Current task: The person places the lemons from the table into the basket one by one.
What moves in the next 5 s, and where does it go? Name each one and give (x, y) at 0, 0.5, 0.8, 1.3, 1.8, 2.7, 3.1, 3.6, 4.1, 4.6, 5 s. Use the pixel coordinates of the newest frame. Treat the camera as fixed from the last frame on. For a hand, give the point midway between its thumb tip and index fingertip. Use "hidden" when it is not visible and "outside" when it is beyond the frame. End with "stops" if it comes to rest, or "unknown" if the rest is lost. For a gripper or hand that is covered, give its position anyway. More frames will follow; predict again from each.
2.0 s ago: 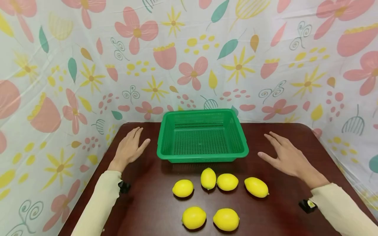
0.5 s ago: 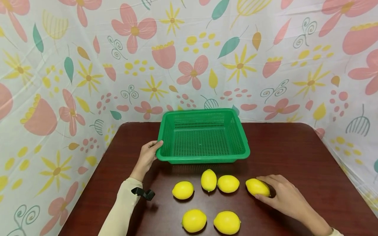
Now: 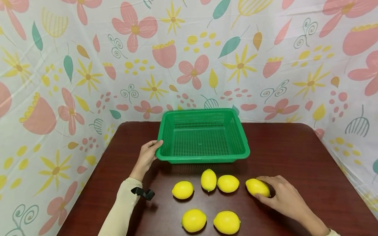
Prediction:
yellow lemon: (258, 188) (261, 181) (262, 167) (249, 141) (231, 126) (217, 123) (215, 128) (220, 133) (216, 130) stops
right hand: (260, 187) (265, 181) (266, 167) (253, 140) (236, 125) (222, 123) (220, 127) (219, 125) (223, 120) (234, 130) (236, 155)

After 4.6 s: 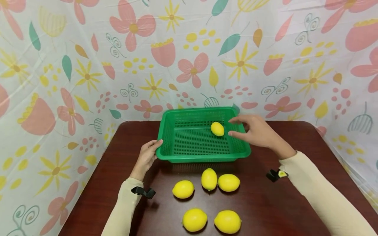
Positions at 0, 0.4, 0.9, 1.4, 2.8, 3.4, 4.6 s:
yellow lemon: (229, 183) (229, 183) (229, 183) (229, 183) (234, 182) (237, 162) (216, 133)
right hand: (235, 129) (236, 154) (234, 177) (232, 180) (236, 181) (240, 162) (221, 133)

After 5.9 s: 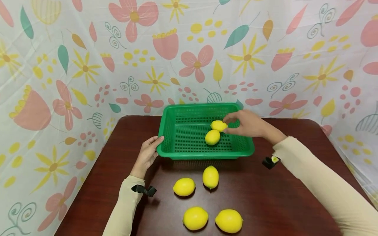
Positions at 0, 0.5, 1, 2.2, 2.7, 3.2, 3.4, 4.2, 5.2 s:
yellow lemon: (229, 221) (229, 221) (229, 221) (230, 221) (231, 216) (234, 200) (234, 192) (231, 155) (208, 118)
right hand: (229, 128) (237, 164) (238, 197) (232, 222) (234, 215) (238, 201) (239, 192) (235, 154) (214, 118)

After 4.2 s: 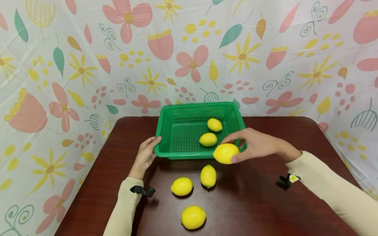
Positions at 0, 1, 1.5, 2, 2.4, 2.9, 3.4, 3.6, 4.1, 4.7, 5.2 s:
yellow lemon: (226, 153) (204, 117) (200, 118) (199, 122) stops
right hand: (231, 153) (210, 117) (205, 118) (204, 122) (204, 119) (210, 119) (215, 147) (215, 159) (216, 177) (211, 175) (210, 176)

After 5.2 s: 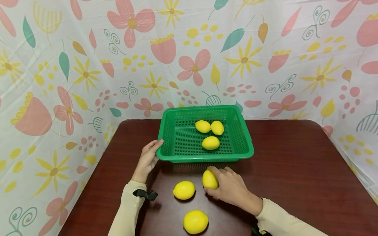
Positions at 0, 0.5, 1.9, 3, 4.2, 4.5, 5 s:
yellow lemon: (210, 180) (211, 182) (209, 142) (192, 127) stops
right hand: (212, 179) (212, 181) (211, 144) (195, 127) (196, 125) (201, 136) (200, 196)

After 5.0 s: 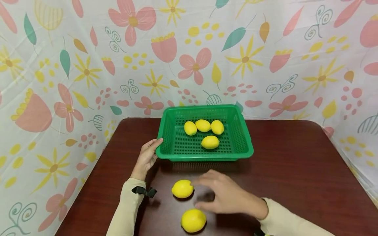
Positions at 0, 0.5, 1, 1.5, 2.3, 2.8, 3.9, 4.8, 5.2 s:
yellow lemon: (193, 221) (193, 221) (193, 221) (193, 220) (194, 216) (198, 197) (199, 137) (195, 134) (194, 136)
right hand: (199, 195) (196, 224) (195, 223) (194, 223) (196, 218) (200, 198) (202, 136) (199, 134) (198, 136)

